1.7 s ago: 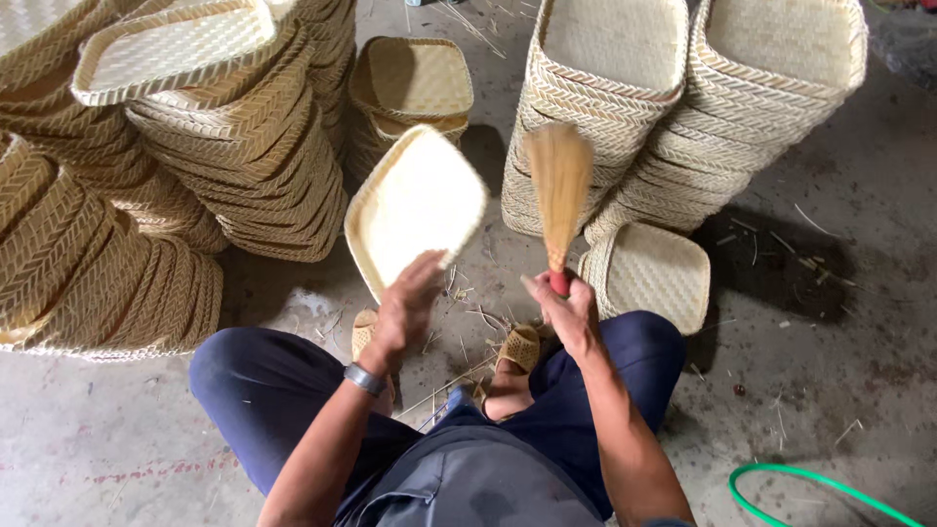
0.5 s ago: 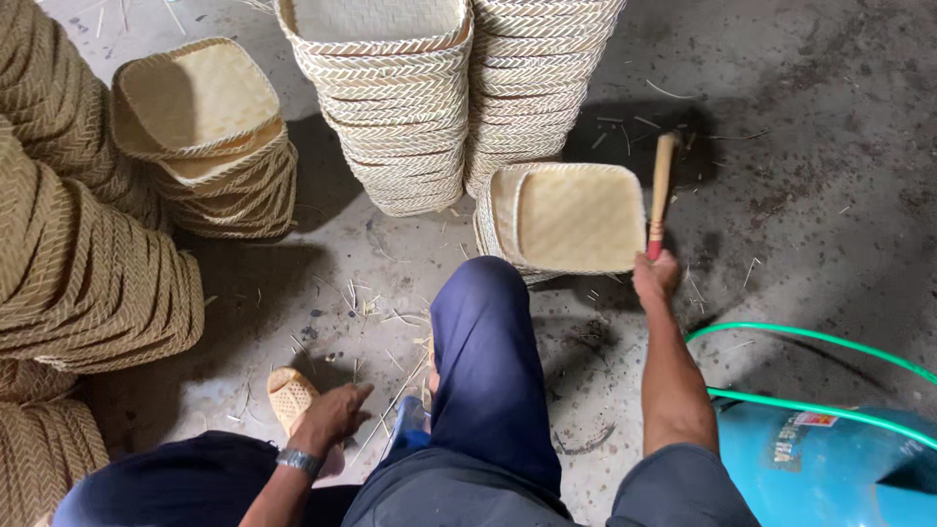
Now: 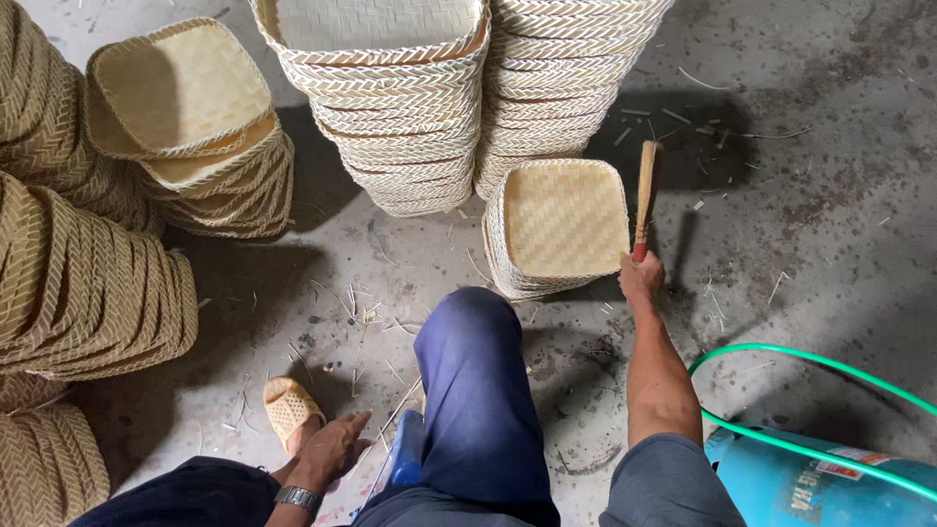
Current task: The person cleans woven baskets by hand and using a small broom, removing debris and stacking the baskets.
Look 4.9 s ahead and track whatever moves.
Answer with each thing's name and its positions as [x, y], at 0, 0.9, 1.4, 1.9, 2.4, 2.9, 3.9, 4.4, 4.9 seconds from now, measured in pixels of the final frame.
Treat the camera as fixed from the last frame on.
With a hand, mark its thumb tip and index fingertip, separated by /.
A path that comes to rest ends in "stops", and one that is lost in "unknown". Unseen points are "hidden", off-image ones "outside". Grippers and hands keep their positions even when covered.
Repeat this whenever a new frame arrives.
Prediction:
small straw broom with red handle: [644, 201] [683, 292] [627, 270] [555, 242] [459, 204] [473, 254] [319, 269] [358, 299] [397, 227]
square woven bamboo basket: [182, 85] [182, 85] [190, 96] [193, 172] [339, 323] [370, 374] [250, 351] [256, 350] [290, 396]
left hand: [372, 443]/[369, 412] [221, 175]/[209, 144] [211, 180]/[215, 160] [238, 250]/[242, 243] [331, 442]/[338, 409] [232, 410]/[247, 371] [180, 376]/[184, 354] [198, 369]/[197, 351] [203, 380]/[209, 361]
right hand: [620, 250]/[628, 258] [630, 316]/[637, 329] unknown

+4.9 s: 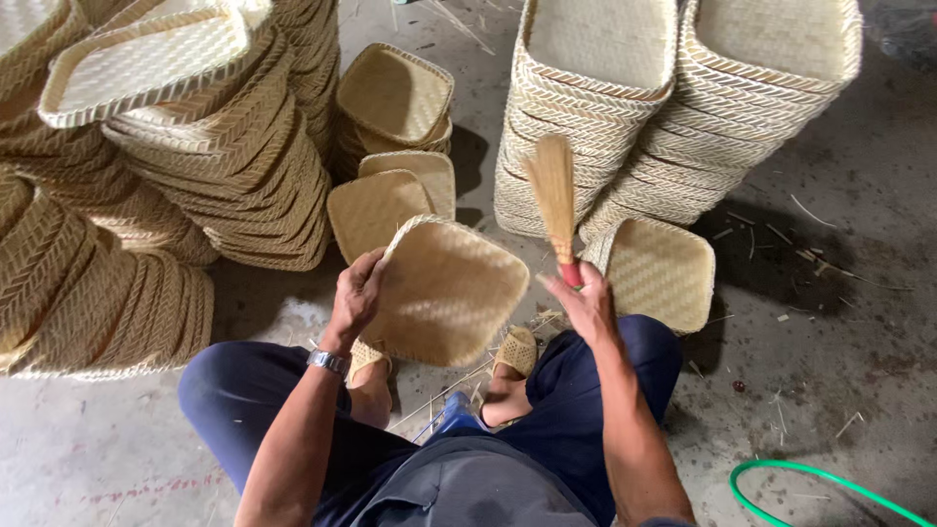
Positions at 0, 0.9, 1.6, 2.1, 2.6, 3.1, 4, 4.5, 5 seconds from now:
small straw broom with red handle: [556, 205] [489, 224] [409, 280] [503, 252] [484, 202] [626, 199] [908, 274] [778, 293] [753, 290]
square woven bamboo basket: [444, 291] [461, 271] [433, 228] [421, 218] [423, 223] [457, 208] [747, 220] [679, 275] [664, 276]
left hand: [383, 261]/[388, 252] [438, 277]/[446, 261] [384, 276]/[385, 252] [371, 256]/[376, 230] [408, 283]/[412, 262] [455, 307]/[473, 282] [557, 317]/[593, 295] [417, 398]/[422, 380] [426, 396]/[429, 376]
right hand: [543, 282]/[556, 272] [514, 299]/[524, 266] [493, 319]/[468, 308] [523, 278]/[522, 276] [558, 271]/[543, 295] [568, 283]/[568, 286] [780, 320]/[781, 321] [723, 332]/[725, 336] [703, 330]/[703, 336]

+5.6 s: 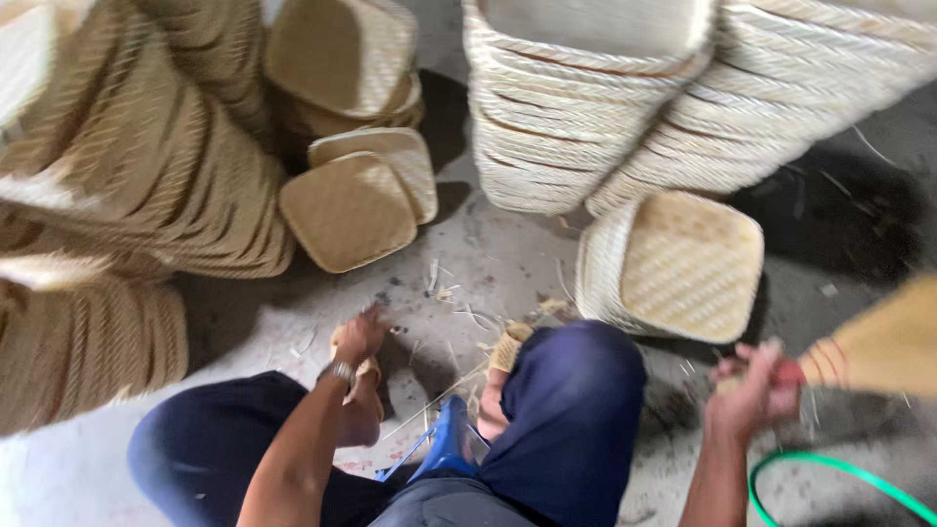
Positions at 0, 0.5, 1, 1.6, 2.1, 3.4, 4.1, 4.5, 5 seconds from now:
small straw broom with red handle: [871, 348] [824, 353] [829, 334] [748, 272] [431, 311] [553, 210] [367, 346] [484, 274] [467, 249]
square woven bamboo basket: [347, 211] [357, 220] [381, 254] [393, 278] [357, 265] [411, 328] [412, 288] [383, 306] [366, 282]
left hand: [393, 321]/[380, 300] [333, 213]/[296, 180] [344, 219]/[326, 202] [323, 286]/[327, 281] [281, 318]/[285, 302] [292, 336]/[307, 315] [409, 328]/[404, 304] [340, 346]/[343, 306] [303, 339]/[303, 296]
right hand: [769, 352]/[763, 356] [691, 354]/[650, 361] [667, 343]/[638, 367] [673, 360]/[664, 344] [496, 323]/[496, 319] [528, 322]/[545, 309] [433, 420]/[452, 390] [524, 320]/[519, 303] [492, 295]/[486, 273]

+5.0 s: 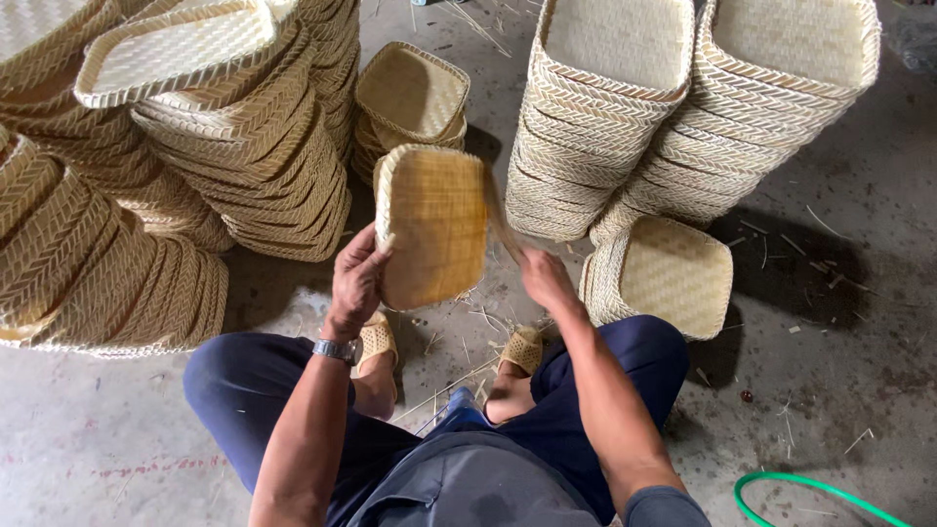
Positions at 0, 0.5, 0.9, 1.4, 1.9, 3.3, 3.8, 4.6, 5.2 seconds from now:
small straw broom with red handle: [501, 222] [429, 177] [492, 175] [500, 208] [822, 221] [774, 290] [809, 352] [803, 377] [810, 370]
square woven bamboo basket: [432, 225] [410, 219] [397, 219] [408, 201] [629, 194] [679, 270] [684, 276] stops
square woven bamboo basket: [423, 176] [423, 176] [423, 176] [423, 176] [423, 176] [423, 176] [420, 184] [426, 254] [421, 257]
left hand: [390, 248]/[392, 221] [392, 244]/[388, 219] [344, 235]/[344, 207] [418, 259]/[423, 243] [584, 313]/[620, 287] [439, 349]/[439, 342] [418, 199]/[413, 168] [406, 269]/[388, 241] [411, 289]/[409, 301]
right hand: [517, 258]/[512, 245] [484, 256]/[471, 255] [541, 244]/[536, 232] [510, 306]/[512, 292] [697, 284]/[701, 293] [721, 317]/[736, 330] [730, 351]/[742, 363] [720, 367]/[737, 375] [735, 386]/[755, 393]

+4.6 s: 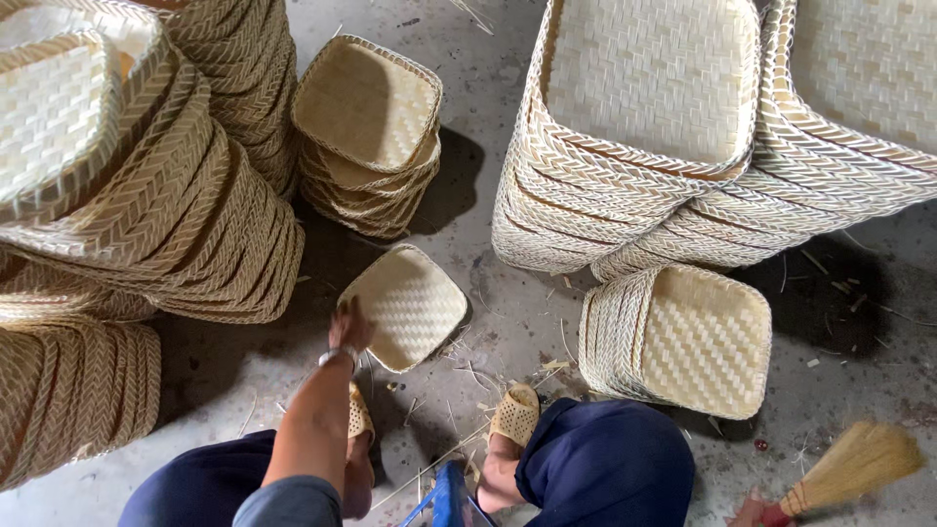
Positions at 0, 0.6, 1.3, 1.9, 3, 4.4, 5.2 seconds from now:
small straw broom with red handle: [846, 468] [855, 460] [681, 326] [496, 276] [627, 262] [528, 299] [473, 322]
square woven bamboo basket: [403, 307] [399, 306] [412, 304] [405, 356] [424, 335] [390, 362] [410, 399]
left hand: [381, 318]/[357, 286] [389, 338]/[388, 350] [364, 333]/[369, 332] [332, 381]/[338, 360] [370, 428]/[368, 391] [299, 371]/[313, 346] [423, 367]/[410, 336]
right hand: [747, 445]/[765, 450] [765, 471]/[786, 475] [672, 430]/[686, 400] [536, 357]/[533, 331] [534, 348]/[551, 349] [571, 370]/[574, 329] [487, 415]/[494, 408]

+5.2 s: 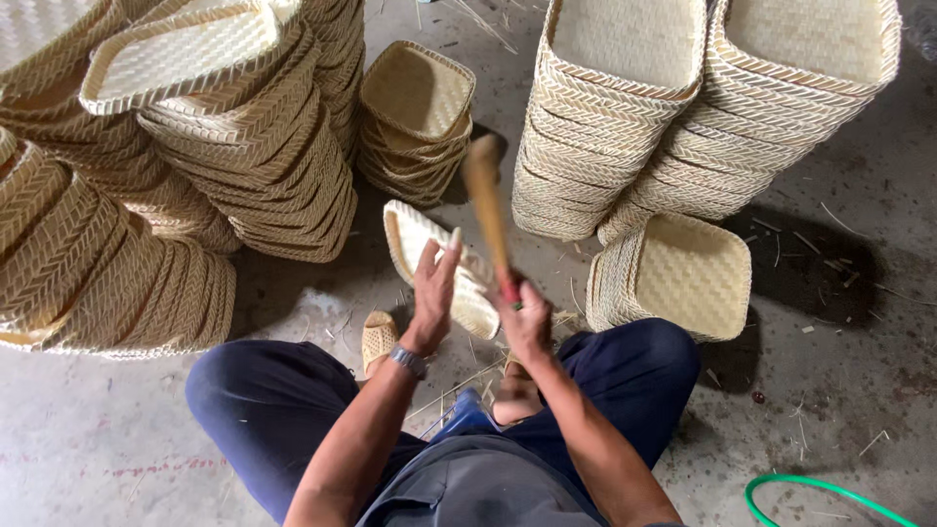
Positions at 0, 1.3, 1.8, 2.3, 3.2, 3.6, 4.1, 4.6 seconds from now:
small straw broom with red handle: [490, 217] [409, 238] [515, 183] [620, 145] [918, 262] [825, 303] [789, 288] [762, 283]
square woven bamboo basket: [442, 269] [433, 199] [411, 204] [411, 206] [755, 227] [719, 294] [698, 282] [685, 279]
left hand: [452, 248]/[442, 236] [399, 267]/[404, 258] [342, 233]/[351, 205] [421, 271]/[420, 244] [576, 356]/[629, 322] [430, 384]/[438, 359] [426, 396]/[434, 373] [430, 395]/[436, 372]
right hand: [498, 289]/[504, 287] [485, 303]/[460, 289] [549, 233]/[546, 220] [562, 268]/[548, 251] [822, 317]/[824, 332] [774, 342]/[781, 355] [744, 325]/[749, 337] [729, 322]/[735, 338]

